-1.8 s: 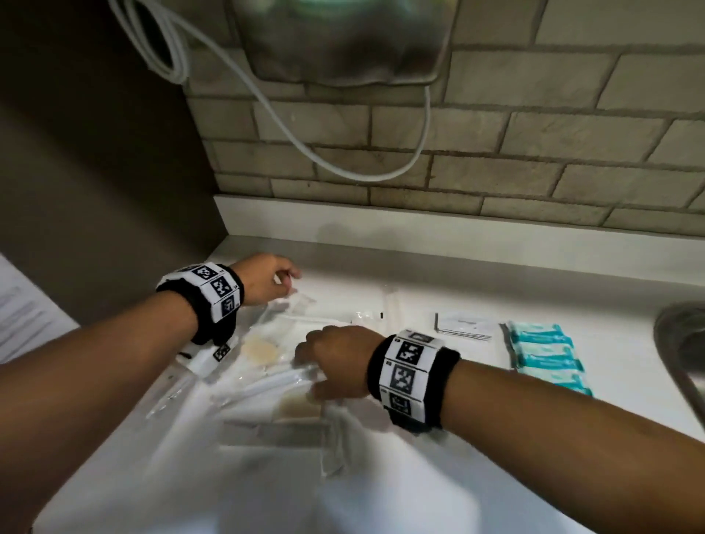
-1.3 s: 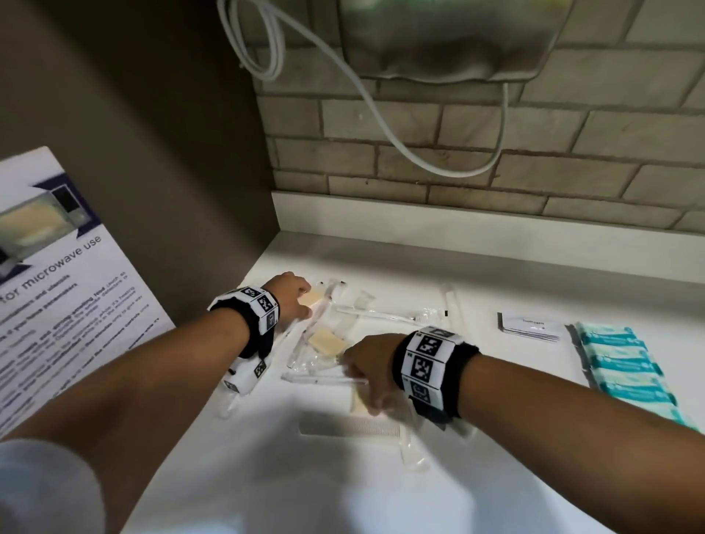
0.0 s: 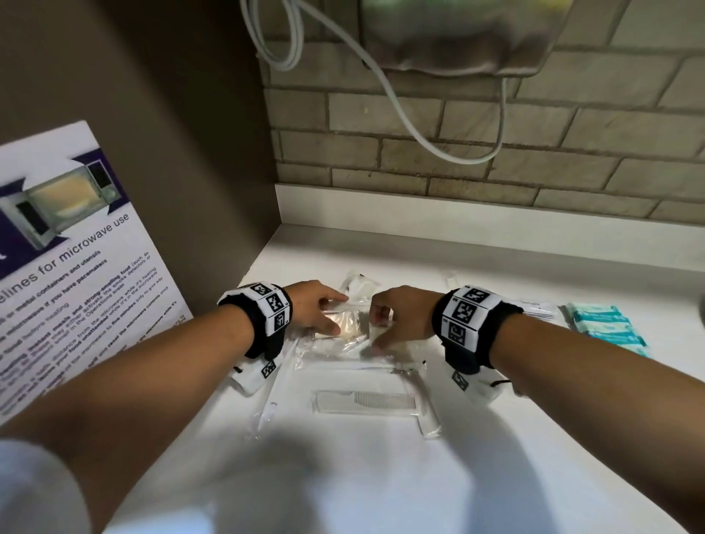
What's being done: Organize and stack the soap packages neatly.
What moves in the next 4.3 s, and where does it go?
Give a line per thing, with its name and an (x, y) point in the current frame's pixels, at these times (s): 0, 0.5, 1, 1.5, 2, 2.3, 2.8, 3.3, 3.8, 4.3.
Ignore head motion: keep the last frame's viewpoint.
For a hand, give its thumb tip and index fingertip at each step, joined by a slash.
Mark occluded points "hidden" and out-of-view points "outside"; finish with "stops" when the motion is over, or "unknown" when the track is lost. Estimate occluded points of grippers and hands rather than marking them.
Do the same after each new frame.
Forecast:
bunch of wrapped cream soaps: (343, 324) (354, 298) (379, 313) (358, 281) (346, 281) (335, 270) (265, 259) (255, 271) (381, 328) (543, 444)
wrapped cream soap: (381, 319) (406, 305) (390, 312) hidden hidden hidden hidden hidden hidden hidden
wrapped cream soap: hidden (415, 331) (415, 331) (410, 331) (400, 334) (346, 339) (252, 347) (244, 348) hidden hidden
left hand: (339, 333)/(347, 301) (351, 303)/(345, 290) (393, 290)/(396, 290) (348, 271)/(361, 257) (337, 274)/(349, 260) (325, 261)/(338, 248) (253, 251)/(266, 235) (240, 261)/(251, 242) (371, 308)/(391, 290) (533, 423)/(556, 408)
right hand: (369, 348)/(373, 324) (405, 294)/(398, 279) (387, 297)/(395, 278) (415, 341)/(421, 332) (408, 358)/(414, 337) (412, 345)/(400, 344) (272, 354)/(261, 328) (271, 346)/(259, 331) (393, 350)/(399, 303) (564, 480)/(549, 395)

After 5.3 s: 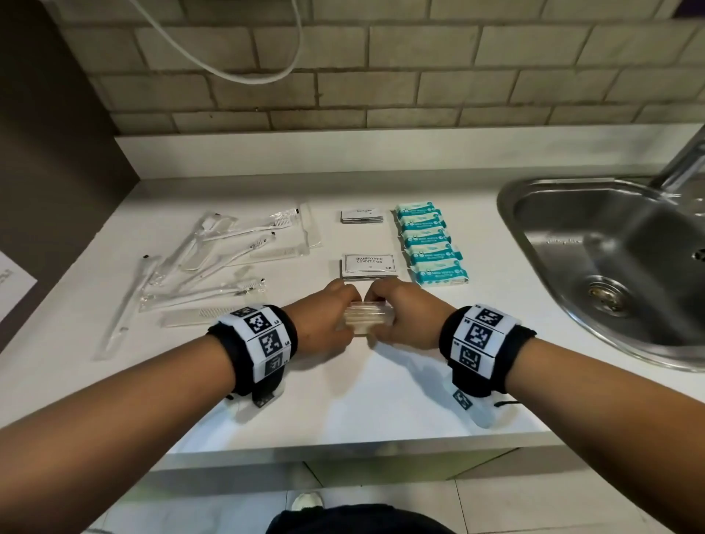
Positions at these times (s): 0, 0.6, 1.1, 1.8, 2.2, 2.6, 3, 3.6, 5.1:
bunch of wrapped cream soaps: (367, 317) (366, 323) (368, 323) (362, 324) (363, 318) (362, 315) (364, 314) (367, 281) (365, 237)
left hand: (351, 332)/(359, 310) (351, 340)/(356, 318) (353, 338)/(356, 315) (357, 322)/(350, 318) (355, 336)/(352, 301) (360, 332)/(356, 303) (360, 333)/(359, 301) (356, 289)/(355, 270) (361, 233)/(341, 225)
right hand: (376, 336)/(368, 309) (376, 347)/(368, 313) (371, 333)/(372, 314) (369, 334)/(372, 314) (381, 331)/(374, 313) (372, 337)/(367, 314) (368, 341)/(366, 313) (377, 297)/(379, 272) (368, 237)/(383, 232)

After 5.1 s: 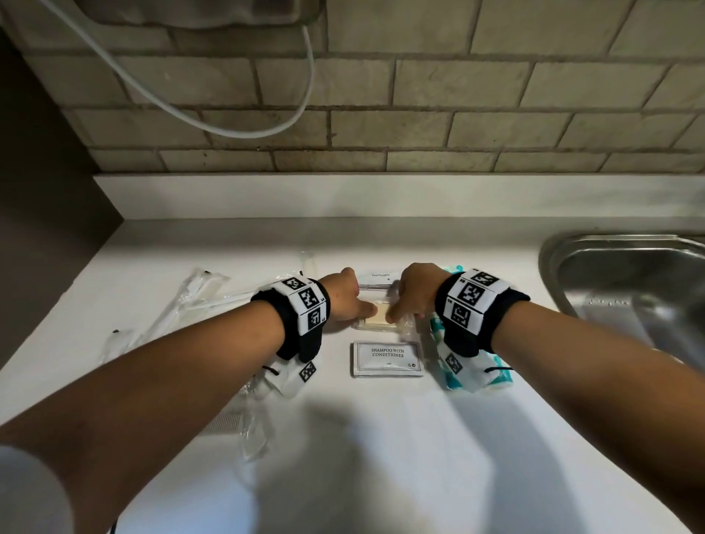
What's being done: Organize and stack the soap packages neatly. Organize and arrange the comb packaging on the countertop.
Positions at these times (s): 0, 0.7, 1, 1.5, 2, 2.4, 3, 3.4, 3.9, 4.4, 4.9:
comb in clear wrapper: (310, 265) (310, 265) (314, 265) (321, 264) (308, 241) (270, 266) (249, 267) (261, 268) (283, 280) (291, 279) (285, 329)
comb in clear wrapper: (271, 321) (271, 321) (271, 321) (271, 321) (271, 321) (271, 321) (271, 321) (271, 321) (264, 327) (252, 310) (212, 307)
white toothbrush in clear wrapper: hidden hidden hidden hidden (186, 329) (209, 302) (108, 304) (93, 318) stops
white toothbrush in clear wrapper: (200, 381) (200, 381) (200, 381) (200, 381) (178, 324) (190, 304) (87, 314) (46, 344) stops
left hand: (376, 309)/(352, 293) (323, 311)/(300, 309) (263, 394)/(201, 406) (226, 392)/(210, 385) (200, 310)/(192, 307) (213, 305)/(227, 277) (139, 318)/(116, 296) (190, 319)/(189, 321) (212, 321)/(226, 315) (253, 323)/(224, 325) (200, 419)/(195, 398)
right hand: (386, 318)/(405, 312) (321, 317)/(332, 300) (291, 315)/(304, 288) (299, 308)/(308, 279) (293, 286)/(300, 257) (260, 306)/(261, 301) (225, 304)/(233, 299) (246, 296)/(248, 304) (276, 304)/(278, 299) (287, 298)/(289, 295) (283, 328)/(302, 316)

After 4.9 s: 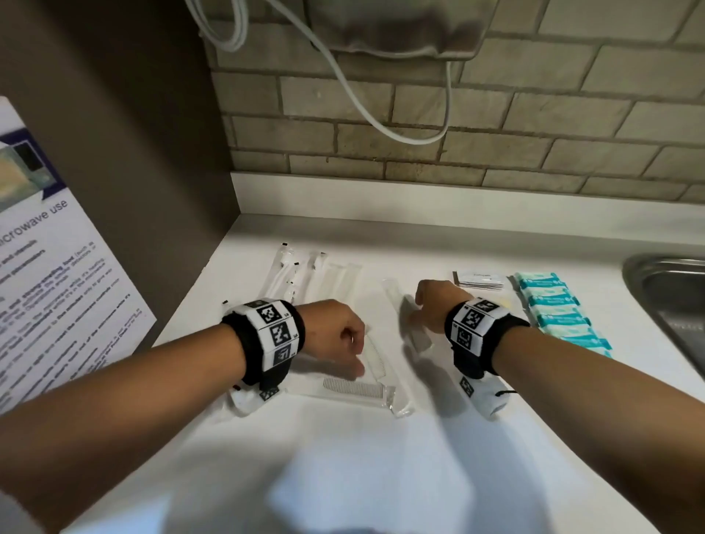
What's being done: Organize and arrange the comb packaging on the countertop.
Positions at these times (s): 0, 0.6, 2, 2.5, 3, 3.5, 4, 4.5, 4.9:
comb in clear wrapper: (342, 389) (355, 342) (381, 284) (371, 306) (389, 311) (399, 310) (392, 304) stops
comb in clear wrapper: (383, 371) (375, 341) (414, 321) (397, 293) (412, 304) (419, 310) stops
comb in clear wrapper: (405, 313) (394, 296) (430, 312) (417, 294) (431, 305) (441, 321) (443, 316) stops
left hand: (365, 372)/(354, 357) (349, 361)/(344, 348) (428, 344)/(420, 322) (360, 322)/(351, 319) (390, 346)/(385, 327) (435, 370)/(414, 359) (429, 367)/(417, 352) stops
right hand: (411, 310)/(422, 303) (379, 359)/(394, 353) (424, 301)/(434, 288) (399, 343)/(399, 329) (413, 354)/(411, 335) (442, 368)/(442, 361) (449, 373)/(442, 357) (451, 368)/(442, 353) (449, 361)/(441, 352)

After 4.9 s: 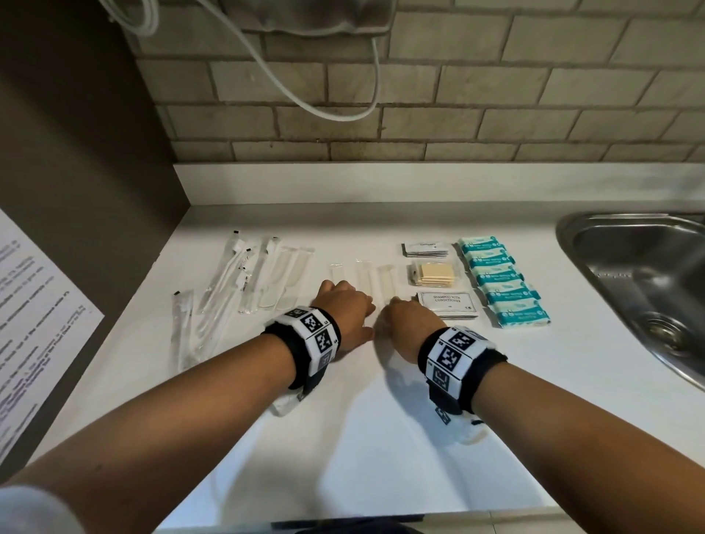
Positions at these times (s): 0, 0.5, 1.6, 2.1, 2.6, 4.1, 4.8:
comb in clear wrapper: (295, 275) (295, 275) (321, 279) (322, 272) (324, 273) (317, 278) (317, 278)
left hand: (377, 328)/(367, 320) (375, 330)/(366, 317) (327, 331)/(331, 310) (353, 326)/(341, 313) (355, 329)/(341, 319) (327, 316)/(322, 299) (257, 314)/(260, 298)
right hand: (394, 325)/(389, 318) (398, 325)/(389, 312) (343, 319)/(343, 312) (377, 321)/(366, 297) (374, 320)/(369, 301) (352, 317)/(348, 306) (290, 295)/(272, 275)

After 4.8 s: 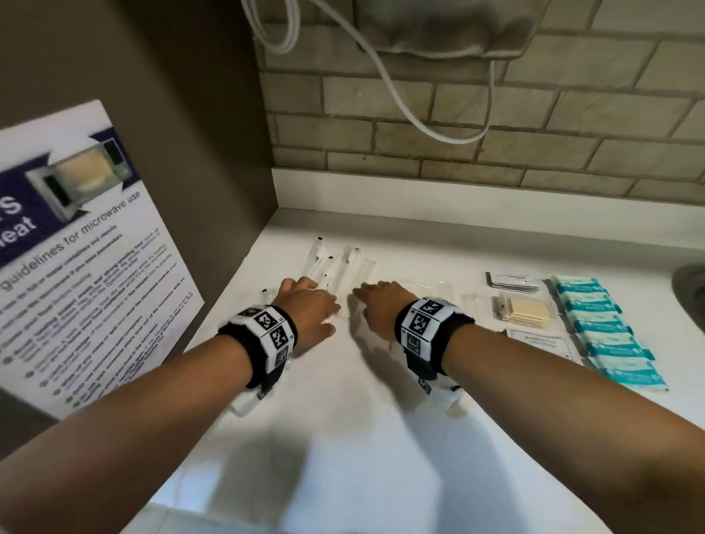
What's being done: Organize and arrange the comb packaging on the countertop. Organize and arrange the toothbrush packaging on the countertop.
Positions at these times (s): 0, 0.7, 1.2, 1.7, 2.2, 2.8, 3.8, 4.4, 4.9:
comb in clear wrapper: (362, 277) (360, 292) (374, 294) (379, 293) hidden hidden (381, 288) stops
white toothbrush in clear wrapper: (268, 296) (268, 296) (268, 296) (268, 296) (282, 348) (253, 310) (276, 260) (270, 263) (266, 265)
white toothbrush in clear wrapper: (312, 259) (312, 259) (312, 259) (312, 259) (312, 259) (312, 259) (284, 265) (272, 286) (275, 261)
white toothbrush in clear wrapper: (325, 271) (325, 271) (325, 271) (325, 271) (325, 271) (317, 288) (305, 288) (308, 296) (308, 296)
white toothbrush in clear wrapper: (328, 297) (328, 297) (328, 297) (328, 297) (328, 297) (305, 279) (318, 264) (324, 263) (324, 272)
white toothbrush in clear wrapper: (345, 271) (338, 298) (350, 308) (358, 307) (360, 273) stops
left hand: (338, 324)/(341, 308) (345, 323)/(350, 301) (354, 334)/(353, 309) (361, 336)/(357, 314) (297, 303)/(284, 302) (259, 304)/(252, 314) (293, 282)/(297, 270) (295, 294)/(300, 283) (307, 316)/(307, 302)
right hand: (371, 310)/(355, 287) (358, 330)/(365, 328) (367, 330)/(368, 324) (371, 336)/(374, 338) (347, 312)/(350, 306) (319, 314)/(322, 320) (297, 311)/(307, 309) (316, 301)/(322, 294) (329, 314)/(331, 301)

